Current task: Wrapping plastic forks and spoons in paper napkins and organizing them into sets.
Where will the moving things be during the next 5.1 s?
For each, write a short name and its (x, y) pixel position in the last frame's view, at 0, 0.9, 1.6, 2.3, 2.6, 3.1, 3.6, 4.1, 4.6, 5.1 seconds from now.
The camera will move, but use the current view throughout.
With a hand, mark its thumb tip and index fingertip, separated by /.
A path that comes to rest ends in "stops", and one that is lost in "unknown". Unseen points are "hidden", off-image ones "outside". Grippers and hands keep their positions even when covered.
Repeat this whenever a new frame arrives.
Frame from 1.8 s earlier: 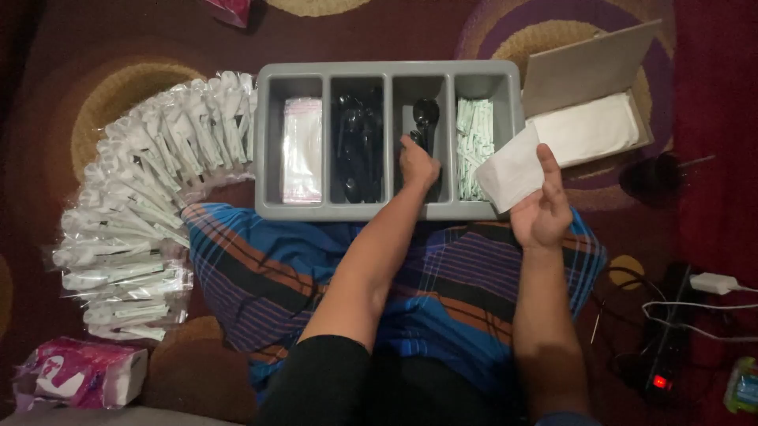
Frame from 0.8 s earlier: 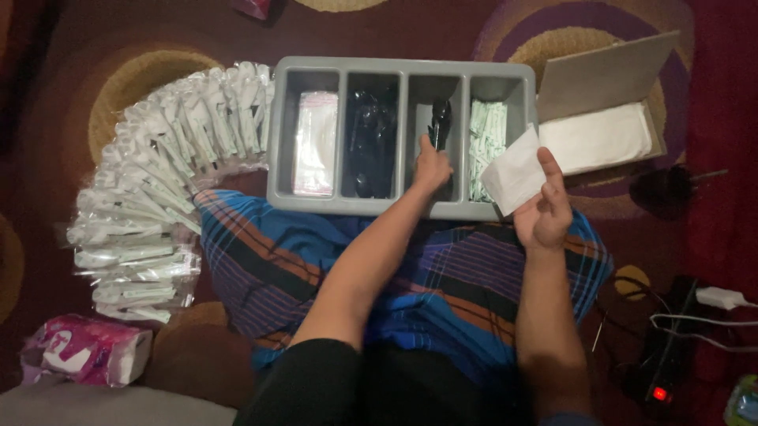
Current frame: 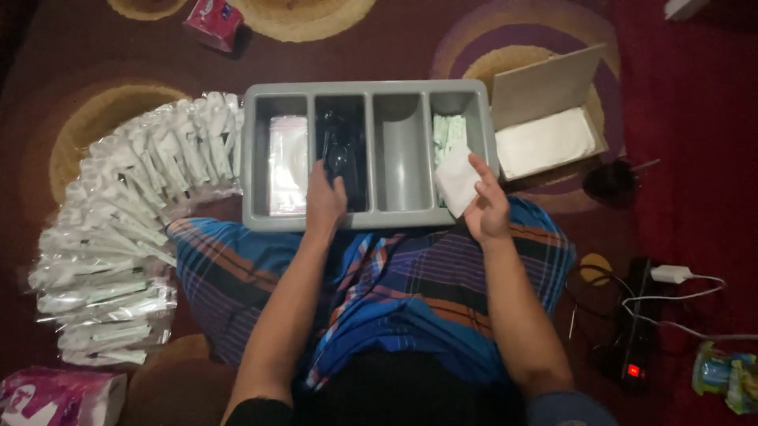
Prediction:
white paper napkin: (457, 180) (425, 194) (417, 198) (414, 201) (410, 202) (410, 198) (408, 209) (407, 219) stops
black plastic spork: hidden (386, 205) (404, 209) (398, 206) (403, 208) (407, 214) (406, 225) (406, 227) (409, 230) (402, 228)
left hand: (341, 178)/(322, 161) (367, 221)/(375, 220) (387, 234)/(390, 226) (382, 229)/(387, 222) (388, 235)/(390, 228) (397, 238)/(395, 228) (392, 218)/(386, 191) (408, 244)/(402, 230) (410, 251)/(404, 240) (405, 245)/(398, 236)
right hand: (479, 185)/(476, 154) (447, 199)/(442, 167) (447, 208)/(440, 168) (442, 214)/(433, 175) (439, 217)/(430, 182) (431, 219)/(419, 182) (440, 225)/(415, 188) (437, 224)/(416, 191) (445, 221)/(426, 182) (435, 240)/(418, 200)

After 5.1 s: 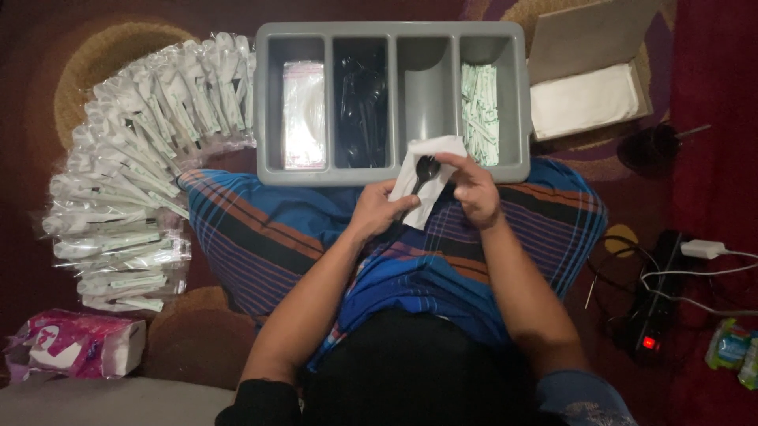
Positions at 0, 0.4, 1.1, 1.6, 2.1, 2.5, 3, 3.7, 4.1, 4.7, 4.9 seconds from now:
white paper napkin: (428, 178) (406, 163) (426, 169) (424, 170) (426, 173) (422, 171) (419, 173) (423, 177) (438, 182) (432, 177) (429, 177)
black plastic spork: (418, 185) (400, 176) (419, 185) (419, 192) (415, 198) (415, 199) (417, 203) (414, 205) hidden hidden hidden
left hand: (419, 203)/(413, 194) (409, 185)/(399, 181) (425, 196)/(416, 185) (408, 175)/(395, 163) (410, 173)/(410, 161) (410, 174)/(412, 161) (404, 172)/(389, 156) (415, 172)/(410, 169) (434, 176)/(429, 173) (432, 167)/(426, 162) (435, 168)/(425, 159)
right hand: (454, 199)/(437, 154) (437, 200)/(423, 192) (423, 170)/(425, 165) (414, 173)/(423, 179) (410, 179)/(421, 190) (410, 180)/(421, 192) (408, 183)/(424, 190) (407, 189)/(417, 192) (462, 157)/(442, 161) (435, 165)/(437, 169) (430, 169)/(434, 169)

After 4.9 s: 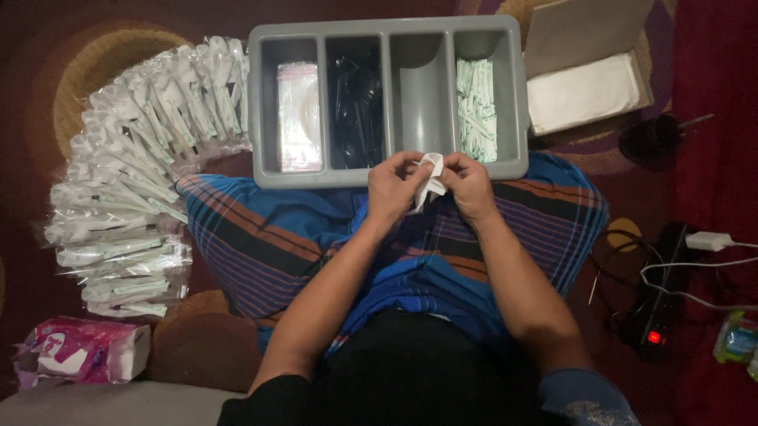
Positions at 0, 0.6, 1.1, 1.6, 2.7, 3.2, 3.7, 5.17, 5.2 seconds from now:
white paper napkin: (430, 178) (431, 182) (431, 184) (440, 176) (449, 163) (450, 163) (452, 167) (472, 147) (471, 149)
black plastic spork: hidden hidden hidden hidden (447, 166) (447, 167) (453, 167) (463, 150) (463, 151)
left hand: (435, 168)/(425, 159) (434, 173)/(427, 165) (429, 171)/(428, 164) (430, 187)/(428, 167) (418, 185)/(413, 180) (418, 191)/(413, 185) (426, 195)/(421, 194) (440, 184)/(427, 168) (440, 182)/(427, 166)
right hand: (431, 169)/(435, 169) (427, 177)/(436, 173) (432, 176)/(437, 160) (451, 160)/(457, 155) (474, 143)/(482, 144) (475, 144)/(482, 144) (477, 143)/(481, 142) (462, 142)/(466, 145) (462, 144)/(465, 148)

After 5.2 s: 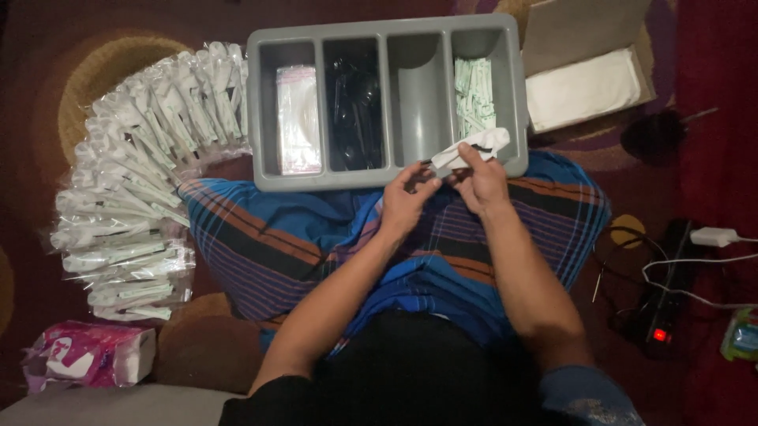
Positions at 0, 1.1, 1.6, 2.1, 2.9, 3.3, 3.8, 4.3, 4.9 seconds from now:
white paper napkin: (470, 149) (463, 152) (459, 152) (455, 156) (459, 151) (458, 153) (460, 151) (449, 149) (459, 165)
black plastic spork: (462, 151) (459, 152) (456, 154) (455, 157) (455, 155) (454, 157) (455, 157) (447, 154) (456, 169)
left hand: (440, 183)/(427, 167) (436, 181)/(431, 182) (418, 172)/(420, 170) (410, 164)/(411, 164) (423, 169)/(419, 166) (418, 171)/(414, 177) (423, 184)/(425, 188) (418, 182)/(419, 184) (424, 189)/(423, 193)
right hand: (461, 144)/(464, 148) (450, 146)/(461, 130) (443, 152)/(455, 146) (439, 152)/(449, 146) (441, 157)/(451, 149) (436, 161)/(444, 151) (443, 165)/(445, 155) (479, 152)/(480, 118) (467, 151)/(473, 137)

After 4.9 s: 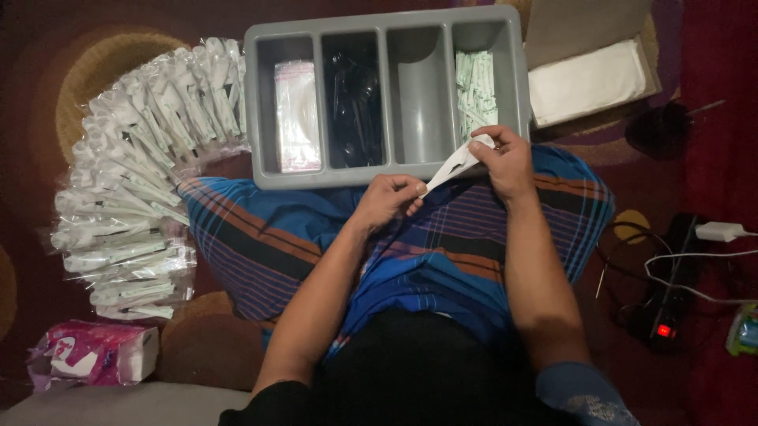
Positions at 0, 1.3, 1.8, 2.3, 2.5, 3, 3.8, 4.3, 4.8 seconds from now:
white paper napkin: (459, 161) (426, 131) (417, 131) (381, 114) (382, 119) (285, 84) (219, 102) stops
black plastic spork: (456, 166) (421, 141) (412, 141) (379, 123) (379, 128) (287, 95) (222, 105) stops
left hand: (424, 186)/(423, 190) (392, 171)/(395, 173) (387, 170)/(389, 173) (355, 157)/(357, 159) (357, 161)/(359, 165) (285, 142)/(287, 145) (235, 142)/(240, 147) stops
right hand: (467, 147)/(474, 132) (470, 379)/(476, 370) unknown

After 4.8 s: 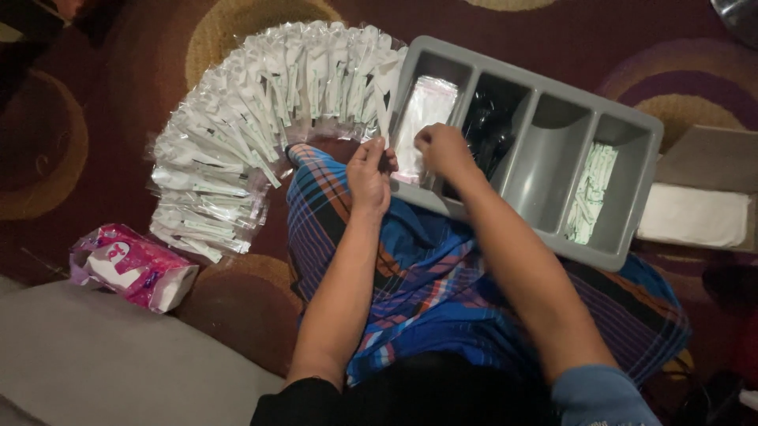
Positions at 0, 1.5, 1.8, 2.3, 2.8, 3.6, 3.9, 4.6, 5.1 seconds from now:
white paper napkin: (385, 93) (499, 122) (572, 190) (569, 184) (542, 169) (564, 193) (548, 182) (561, 192) (557, 211)
black plastic spork: (386, 98) (491, 133) (561, 199) (557, 193) (534, 177) (556, 201) (541, 190) (551, 200) (548, 216)
clear plastic sleeve: (425, 124) (564, 217) (548, 227) (527, 234) (552, 220) (545, 229) (539, 220) (556, 233) (614, 227)
left hand: (379, 137)/(382, 143) (460, 161)/(461, 165) (498, 178)/(498, 183) (512, 198)/(509, 202) (504, 201)/(500, 202) (523, 226)/(522, 225) (511, 217)/(510, 216) (516, 219)/(516, 220) (512, 229)/(509, 232)
right hand: (421, 143)/(421, 142) (597, 212)/(589, 204) (607, 218)/(590, 204) (619, 218)/(583, 195) (586, 214)/(584, 196) (541, 217)/(541, 219) (537, 231)/(551, 208) (562, 220)/(566, 214) (620, 218)/(629, 217)

